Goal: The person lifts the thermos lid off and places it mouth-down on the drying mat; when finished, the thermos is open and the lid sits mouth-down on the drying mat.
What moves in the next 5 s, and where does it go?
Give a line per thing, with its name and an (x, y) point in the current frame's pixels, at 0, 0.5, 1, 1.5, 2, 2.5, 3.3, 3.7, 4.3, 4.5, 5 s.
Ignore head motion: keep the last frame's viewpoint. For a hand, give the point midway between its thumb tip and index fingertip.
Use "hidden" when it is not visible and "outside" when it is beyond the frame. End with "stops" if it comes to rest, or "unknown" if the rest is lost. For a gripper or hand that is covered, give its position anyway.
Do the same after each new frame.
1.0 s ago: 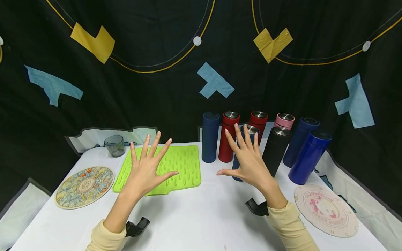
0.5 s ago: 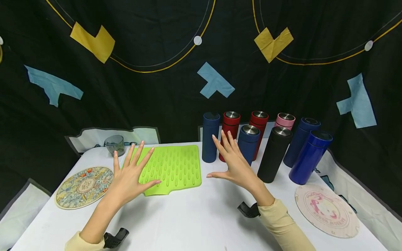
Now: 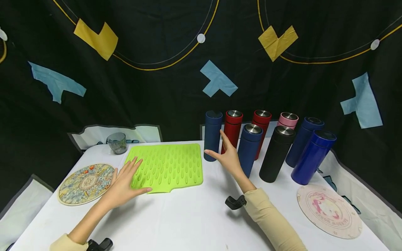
navy blue thermos body: (212, 139) (212, 139) (212, 139) (209, 141) (207, 155) (205, 167) (205, 183) (211, 185) (206, 174) stops
navy lid with black top: (214, 116) (214, 116) (213, 116) (210, 117) (204, 128) (194, 143) (178, 178) (179, 178) (176, 167) (176, 173) (174, 169)
left hand: (143, 172) (139, 174) (139, 179) (138, 180) (143, 177) (168, 159) (183, 179) (182, 180) (179, 167) (179, 174) (176, 169)
right hand: (209, 140) (209, 135) (208, 133) (205, 136) (203, 148) (200, 161) (196, 180) (199, 181) (196, 175) stops

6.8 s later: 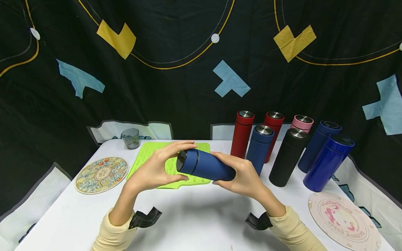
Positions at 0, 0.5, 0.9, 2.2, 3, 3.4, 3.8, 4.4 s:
navy blue thermos body: (217, 168) (219, 166) (225, 164) (219, 160) (221, 156) (217, 148) (219, 140) (218, 134)
navy lid with black top: (187, 161) (186, 158) (187, 156) (177, 150) (156, 146) (149, 146) (148, 145) (150, 148)
left hand: (187, 162) (186, 159) (185, 154) (176, 149) (154, 146) (147, 145) stops
right hand: (208, 168) (209, 165) (209, 163) (212, 161) (214, 152) (213, 142) (214, 135) (213, 129)

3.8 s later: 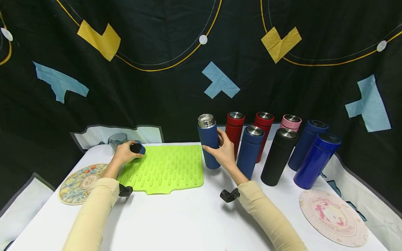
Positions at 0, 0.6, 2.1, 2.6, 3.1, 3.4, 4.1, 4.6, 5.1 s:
navy blue thermos body: (248, 156) (248, 156) (248, 156) (248, 156) (248, 156) (248, 156) (247, 158) (245, 159) (236, 158)
navy lid with steel top: (254, 134) (254, 134) (254, 134) (254, 134) (254, 134) (254, 134) (254, 134) (249, 134) (231, 133)
left hand: (136, 148) (137, 150) (143, 176) (145, 180) (145, 182) (145, 183) (146, 183) (152, 179) (174, 162)
right hand: (205, 137) (204, 131) (207, 140) (213, 152) (242, 151) (251, 146) (245, 148) (243, 149) (230, 149)

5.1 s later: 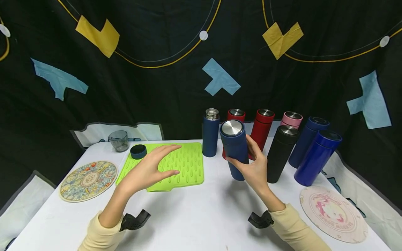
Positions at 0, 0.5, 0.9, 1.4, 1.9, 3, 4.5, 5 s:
navy blue thermos body: (237, 155) (221, 157) (224, 164) (217, 173) (223, 175) (225, 175) (226, 172) (226, 172)
navy lid with steel top: (232, 131) (202, 145) (191, 160) (186, 169) (192, 172) (189, 173) stops
left hand: (175, 160) (184, 157) (190, 163) (185, 171) (191, 176) (188, 174) stops
right hand: (231, 146) (211, 154) (204, 163) (202, 172) (209, 173) stops

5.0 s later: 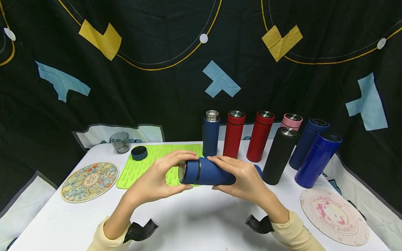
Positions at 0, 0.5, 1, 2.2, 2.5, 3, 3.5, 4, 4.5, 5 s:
navy blue thermos body: (226, 173) (225, 174) (226, 174) (223, 173) (223, 173) (227, 169) (220, 164) (220, 168) (216, 162) (214, 154)
navy lid with steel top: (189, 171) (188, 172) (189, 172) (192, 170) (192, 171) (190, 164) (183, 158) (173, 155) (159, 151) (159, 146)
left hand: (189, 173) (189, 174) (190, 172) (189, 171) (188, 171) (187, 163) (181, 158) (171, 156) (158, 150) (158, 146)
right hand: (207, 174) (206, 176) (207, 175) (208, 174) (209, 174) (209, 170) (211, 165) (210, 163) (209, 155) (208, 148)

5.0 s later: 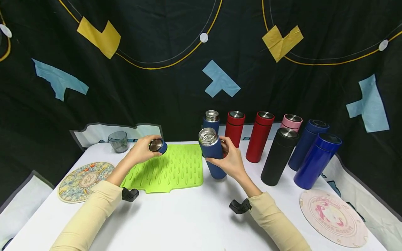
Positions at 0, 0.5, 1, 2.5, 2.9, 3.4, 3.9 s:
left hand: (157, 146) (153, 148) (153, 149) (151, 152) (151, 163) (149, 180) (150, 181)
right hand: (207, 148) (206, 144) (208, 140) (211, 143) (217, 143) (230, 136) (229, 133)

